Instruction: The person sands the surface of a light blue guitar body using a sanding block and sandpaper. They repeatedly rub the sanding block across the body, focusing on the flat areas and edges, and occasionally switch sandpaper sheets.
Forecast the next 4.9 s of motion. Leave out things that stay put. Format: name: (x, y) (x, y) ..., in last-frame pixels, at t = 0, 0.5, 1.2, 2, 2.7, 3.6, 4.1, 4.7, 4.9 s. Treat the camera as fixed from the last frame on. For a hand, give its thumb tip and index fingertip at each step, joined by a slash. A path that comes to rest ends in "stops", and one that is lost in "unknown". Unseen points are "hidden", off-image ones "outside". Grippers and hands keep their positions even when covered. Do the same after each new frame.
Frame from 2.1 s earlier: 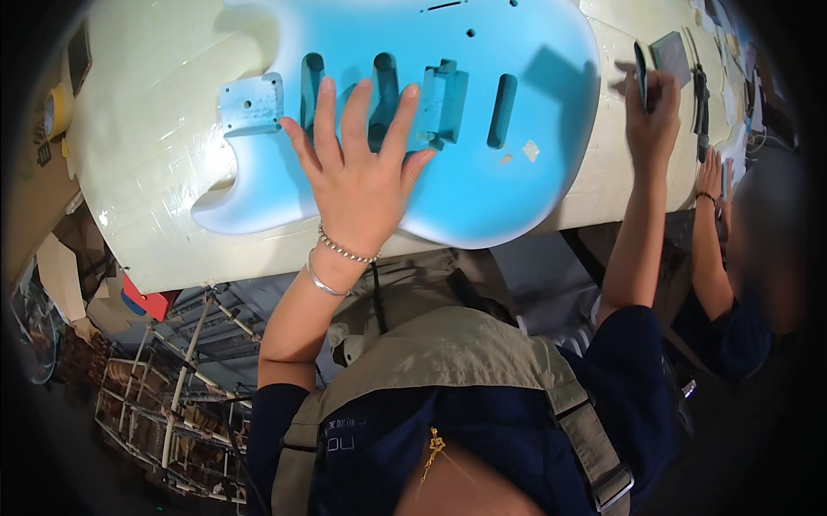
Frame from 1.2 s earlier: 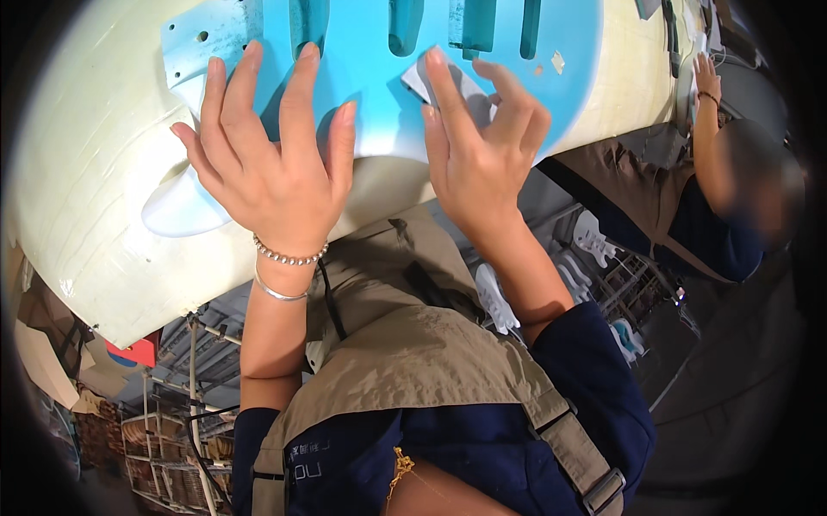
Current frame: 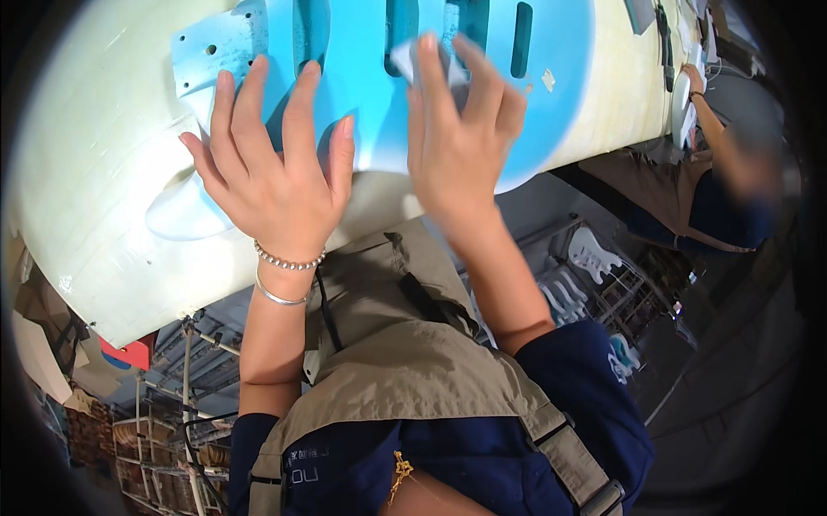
folded grey sandpaper strip: (429, 64) (425, 29) (420, 53) (430, 31) hidden (495, 162) (474, 136) (452, 63) (466, 44)
left hand: (347, 112)/(313, 76) (342, 114)/(310, 74) (338, 110)/(314, 71) (336, 113)/(313, 76) (377, 141)/(369, 84) (402, 171)/(401, 173) (373, 179)/(370, 136) (309, 114)/(269, 64) (310, 111)/(272, 60)
right hand: (416, 92)/(419, 45) (419, 76)/(423, 34) (421, 89)/(424, 47) (421, 70)/(426, 23) outside (600, 171)/(587, 124) (428, 156)/(451, 105) (426, 72)/(430, 34) (434, 61)/(434, 23)

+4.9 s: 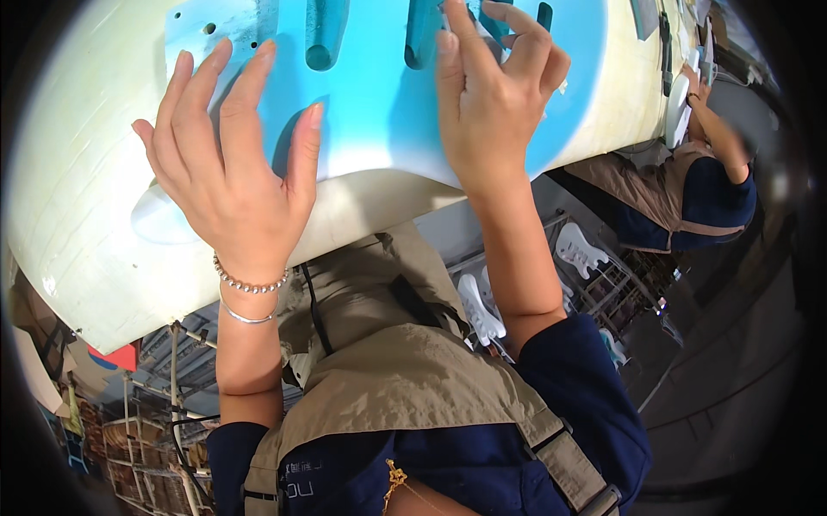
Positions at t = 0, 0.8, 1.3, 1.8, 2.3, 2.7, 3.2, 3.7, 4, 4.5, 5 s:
folded grey sandpaper strip: (478, 39) (473, 89) (479, 50) (476, 32) (444, 71) (445, 27) (434, 65) (434, 16) (437, 13) (436, 19) (429, 66)
left hand: (308, 103)/(269, 46) (312, 109)/(273, 55) (311, 113)/(271, 63) (305, 108)/(265, 57) (303, 109)/(262, 60) unknown
right hand: (442, 55)/(446, 15) (443, 86)/(444, 40) (445, 64)/(444, 21) (438, 46)/(434, 3) (430, 93)/(426, 47) (436, 54)/(424, 24) (435, 77)/(421, 57) (434, 54)/(425, 34) (433, 58)/(428, 40) (432, 55)/(434, 34) (425, 100)/(423, 77)

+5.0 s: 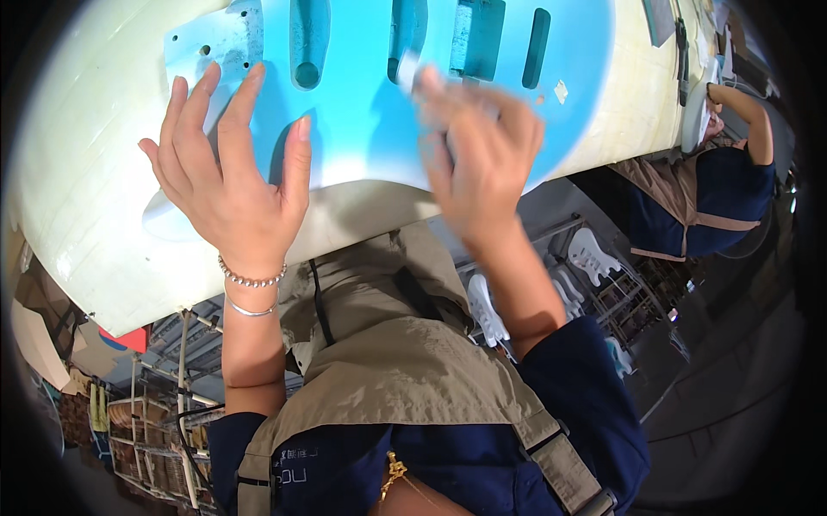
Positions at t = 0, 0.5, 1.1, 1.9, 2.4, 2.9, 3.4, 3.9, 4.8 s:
folded grey sandpaper strip: (424, 77) (430, 50) (470, 110) (436, 172) (453, 103) (520, 148) (435, 81) (433, 76) (433, 44)
left hand: (300, 119)/(264, 72) (303, 118)/(268, 70) (291, 123)/(295, 83) (376, 105)/(396, 104) (354, 112)/(366, 119) (434, 207)/(429, 213) (250, 131)/(242, 117) (251, 122)/(240, 100) (247, 123)/(230, 94)
right hand: (421, 110)/(417, 89) (421, 94)/(422, 84) (534, 59)/(472, 35) (491, 133)/(395, 113) (535, 169)/(506, 118) (528, 149)/(485, 126) (439, 103)/(447, 60) (429, 110)/(421, 63) (430, 82)/(421, 35)

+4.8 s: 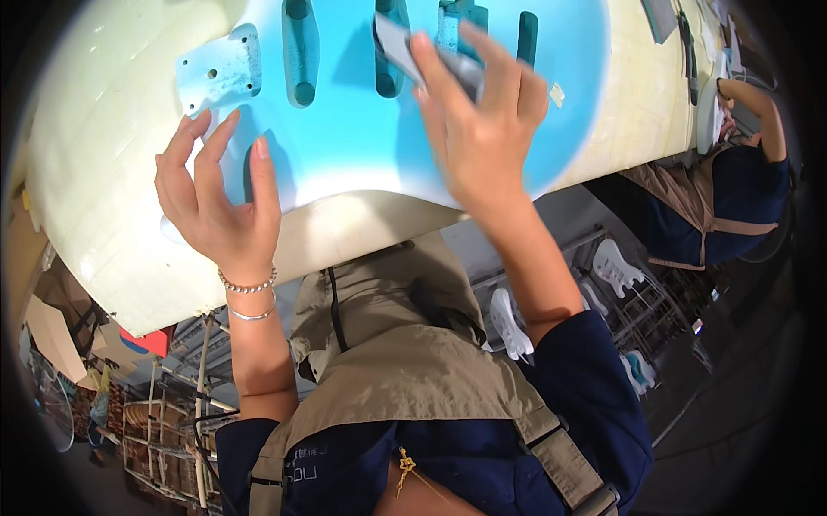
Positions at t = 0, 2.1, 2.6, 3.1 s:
folded grey sandpaper strip: (426, 58) (460, 123) (442, 98) (431, 100)
left hand: (257, 142)/(238, 116) (387, 186)/(379, 127) (293, 146)/(277, 102) (297, 140)/(272, 102)
right hand: (428, 96)/(412, 51) (466, 153)/(468, 89) (436, 119)/(418, 71) (437, 120)/(419, 78)

